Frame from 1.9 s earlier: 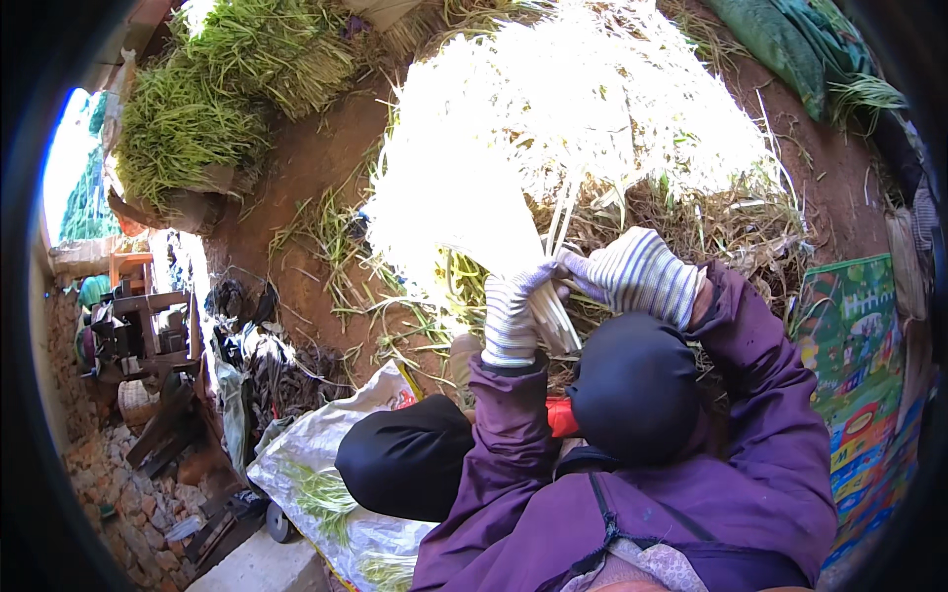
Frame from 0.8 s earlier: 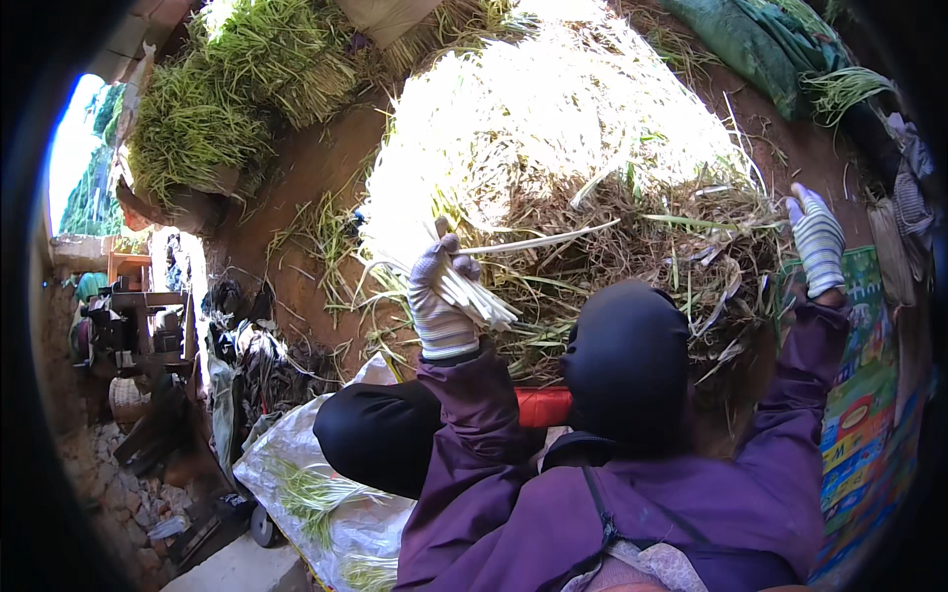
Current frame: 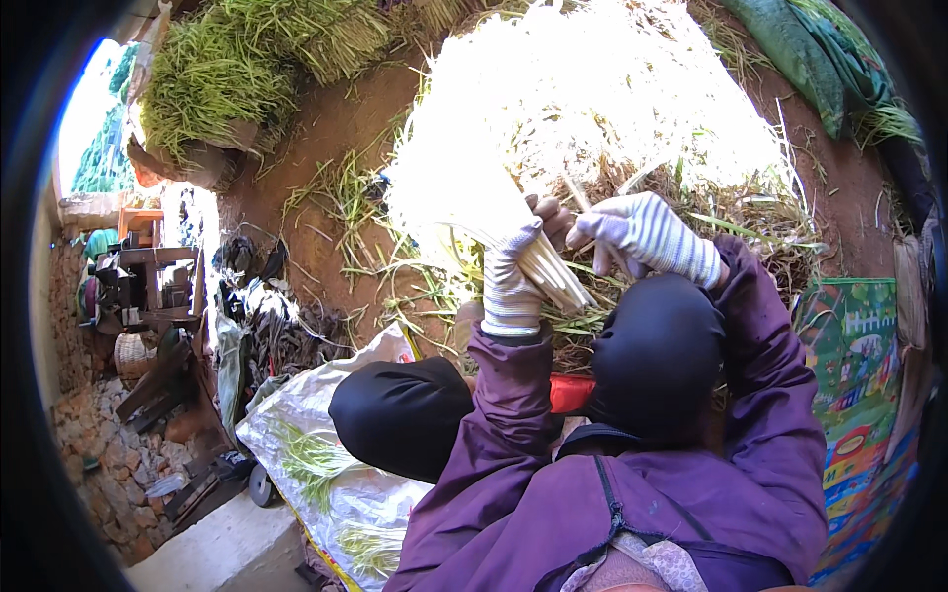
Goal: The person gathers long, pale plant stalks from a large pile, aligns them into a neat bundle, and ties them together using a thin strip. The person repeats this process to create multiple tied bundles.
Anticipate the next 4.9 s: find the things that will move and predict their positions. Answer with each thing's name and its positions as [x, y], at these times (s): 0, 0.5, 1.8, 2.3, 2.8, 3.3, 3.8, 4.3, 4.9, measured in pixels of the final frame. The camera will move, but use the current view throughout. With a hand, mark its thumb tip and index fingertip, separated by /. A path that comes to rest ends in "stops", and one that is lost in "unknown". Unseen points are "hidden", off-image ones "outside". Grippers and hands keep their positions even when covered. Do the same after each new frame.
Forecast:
bundle of pale yellow-green stalks: [489, 215] [478, 196] [233, 374] [481, 356] [472, 357] [468, 357] [471, 356] [479, 352] [497, 354]
left hand: [529, 227]/[532, 195] [498, 209]/[503, 174] [266, 418]/[274, 327] [547, 447]/[561, 413] [549, 447]/[566, 415] [531, 460]/[541, 437] [481, 472]/[490, 471] [504, 445]/[506, 444] [538, 459]/[556, 449]
right hand: [596, 214]/[585, 237] [603, 207]/[589, 221] [538, 400]/[511, 378] [518, 397]/[518, 408] [492, 404]/[493, 399] [494, 432]/[496, 401] [496, 429]/[497, 399] [505, 427]/[505, 398] [519, 426]/[516, 393]

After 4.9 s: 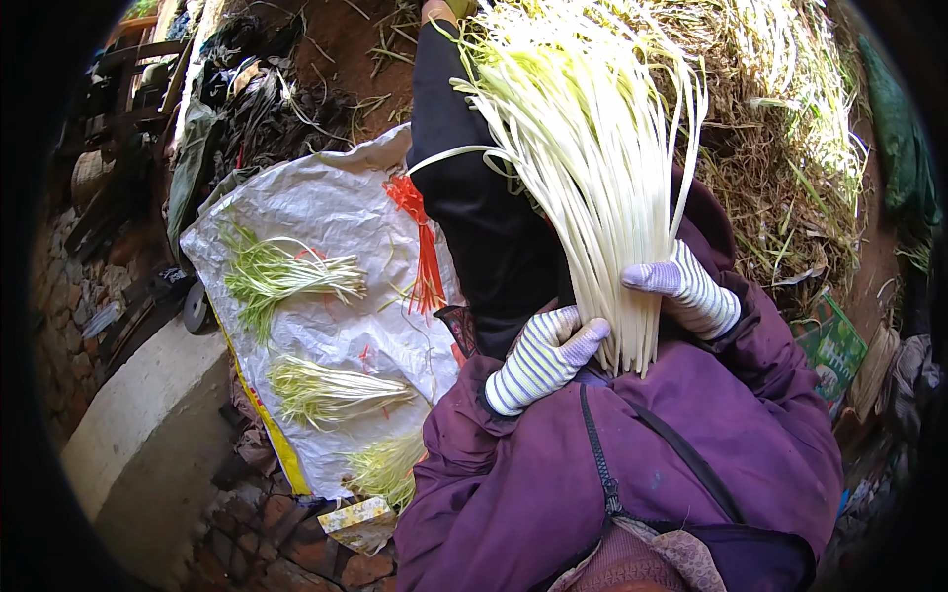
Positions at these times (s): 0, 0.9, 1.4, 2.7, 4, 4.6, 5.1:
bundle of pale yellow-green stalks: [600, 178] [585, 162] [586, 180] [604, 158] [615, 159] [618, 168] [621, 170]
single long pale leaf: hidden hidden hidden [693, 114] [573, 434] [575, 334] [588, 453]
left hand: [601, 323]/[611, 317] [626, 294]/[627, 250] [627, 340]/[631, 275] [664, 313]/[662, 307] [652, 311]/[660, 289] [617, 330]/[666, 301] [652, 301]/[656, 292]
right hand: [630, 272]/[601, 233] [614, 212]/[588, 188] [604, 318]/[587, 275] [671, 167]/[672, 155] [642, 339]/[627, 320] [679, 443]/[656, 433] [736, 479]/[707, 491]

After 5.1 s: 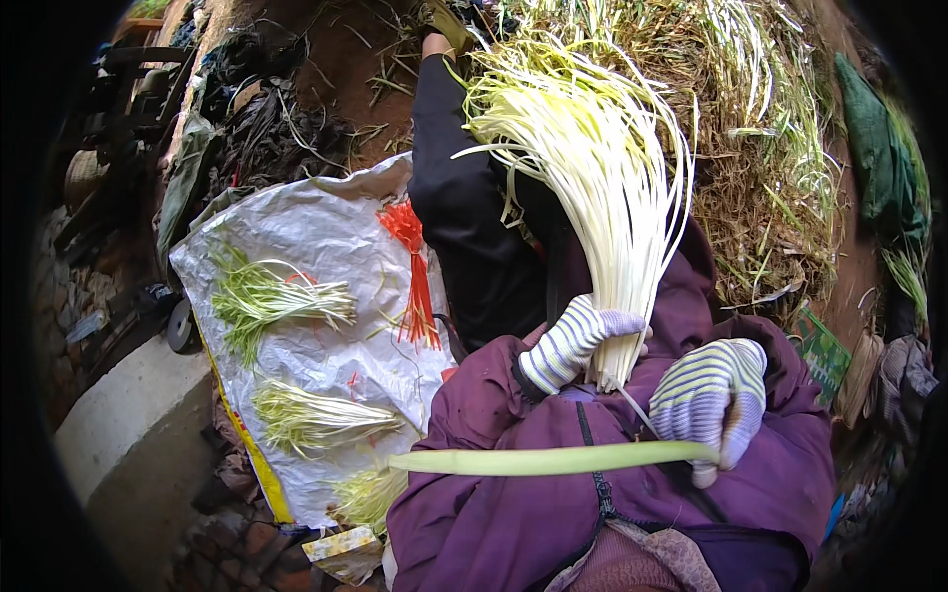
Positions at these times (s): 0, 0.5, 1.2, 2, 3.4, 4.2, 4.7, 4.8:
bundle of pale yellow-green stalks: [610, 200] [600, 195] [579, 199] [656, 222] [573, 285] [558, 291] [543, 290] [561, 282]
left hand: [641, 320]/[644, 313] [633, 329]/[644, 311] [629, 349]/[622, 303] [515, 431]/[524, 413] [415, 455]/[413, 441] [429, 462]/[421, 453] [450, 452]/[443, 441] [454, 450]/[446, 439]
right hand: [735, 469]/[709, 482] [748, 231]/[742, 228] [592, 327]/[581, 299] [758, 182]/[733, 157] [698, 183]/[695, 173] [668, 195]/[665, 178] [690, 258]/[676, 210] [672, 232]/[659, 192]

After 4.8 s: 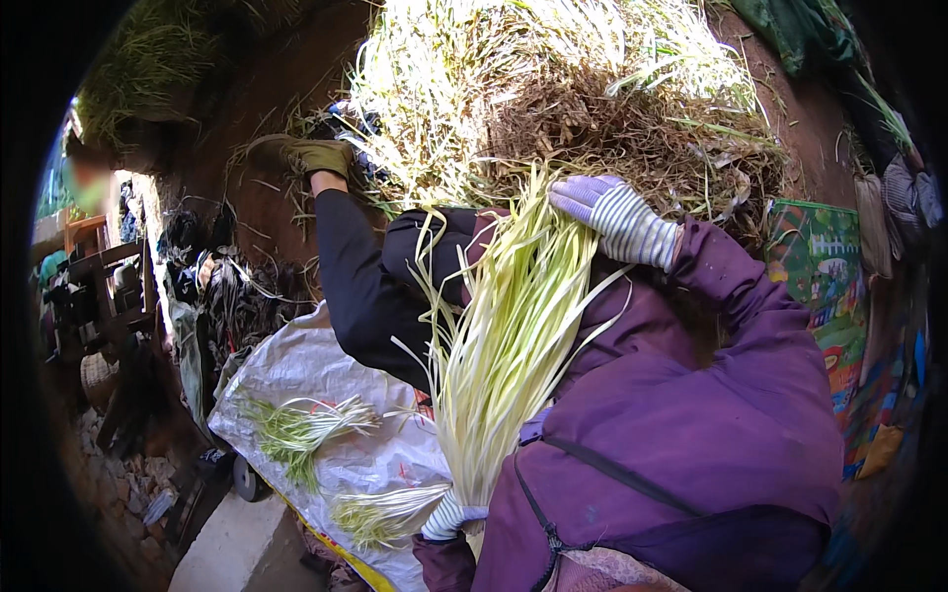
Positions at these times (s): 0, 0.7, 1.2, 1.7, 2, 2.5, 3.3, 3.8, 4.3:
bundle of pale yellow-green stalks: [511, 326] [504, 331] [511, 329] [531, 353] [519, 338] [511, 341] [515, 350] [514, 343] [521, 347]
left hand: [497, 499]/[488, 492] [507, 499]/[498, 491] [512, 493]/[502, 486] [518, 485]/[506, 476] [510, 490]/[500, 481] [493, 507]/[487, 499] [501, 497]/[494, 493] [502, 496]/[494, 489] [482, 487]/[475, 477]
right hand: [588, 227]/[553, 200] [572, 218]/[567, 210] [544, 197]/[549, 193] [552, 194]/[553, 184] [585, 166]/[591, 162] [549, 234]/[519, 220] [628, 201]/[614, 190] [622, 216]/[628, 209] [576, 173]/[543, 141]

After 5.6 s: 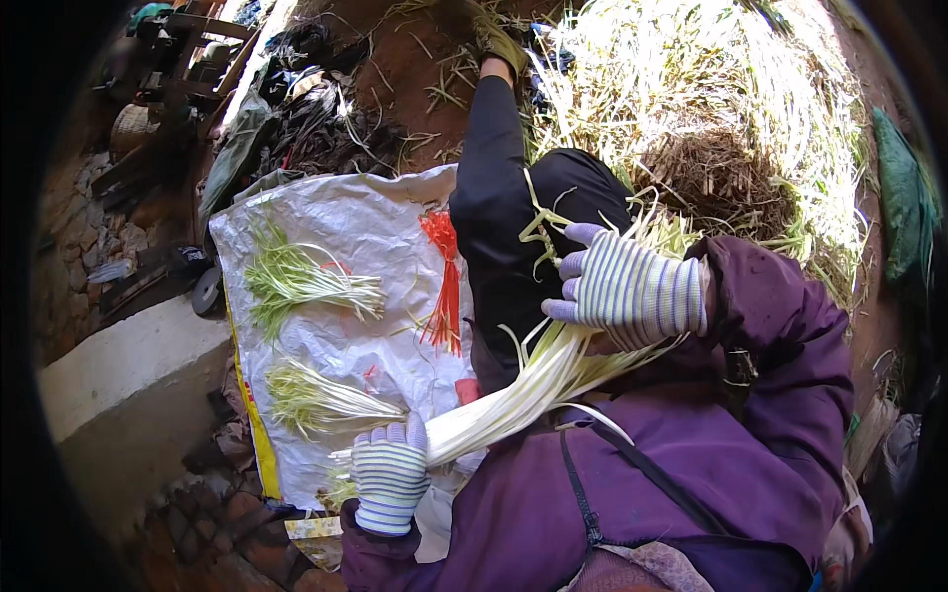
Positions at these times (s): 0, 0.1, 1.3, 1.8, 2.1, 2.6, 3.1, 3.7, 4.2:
bundle of pale yellow-green stalks: [548, 370] [556, 363] [549, 306] [556, 300] [549, 300] [557, 296] [551, 305] [550, 307] [558, 296]
left hand: [415, 446]/[412, 412] [417, 444]/[417, 410] [429, 406]/[428, 397] [431, 406]/[431, 394] [436, 410]/[434, 396] [437, 410]/[431, 400] [441, 408]/[433, 398] stops
right hand: [593, 335]/[562, 313] [617, 322]/[592, 297] [705, 193]/[707, 189] [655, 216]/[656, 214] [693, 191]/[694, 181] [661, 213]/[661, 211] [697, 234]/[694, 211] [743, 201]/[743, 185] [660, 285]/[682, 291]

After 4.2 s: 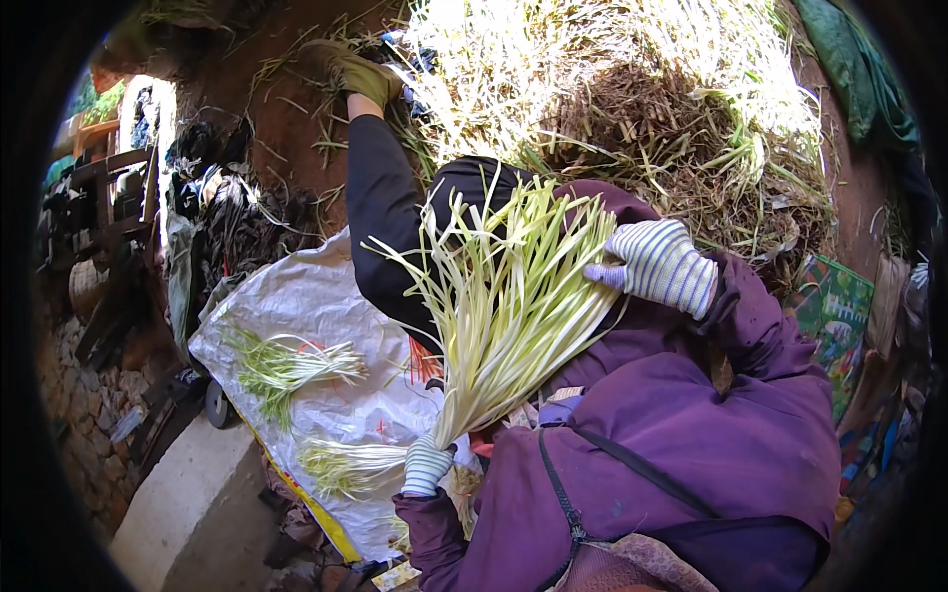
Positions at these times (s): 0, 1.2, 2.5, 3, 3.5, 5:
bundle of pale yellow-green stalks: [507, 308] [487, 331] [498, 334] [500, 333] [503, 322] [511, 318]
left hand: [456, 445]/[447, 433] [445, 467]/[441, 456] [451, 468]/[446, 448] [454, 466]/[451, 449] [458, 463]/[451, 449] [462, 456]/[451, 457]
right hand: [594, 269]/[624, 260] [582, 330]/[573, 309] [562, 332]/[564, 323] [567, 339]/[571, 327] [566, 350]/[565, 337] [604, 177]/[607, 174]

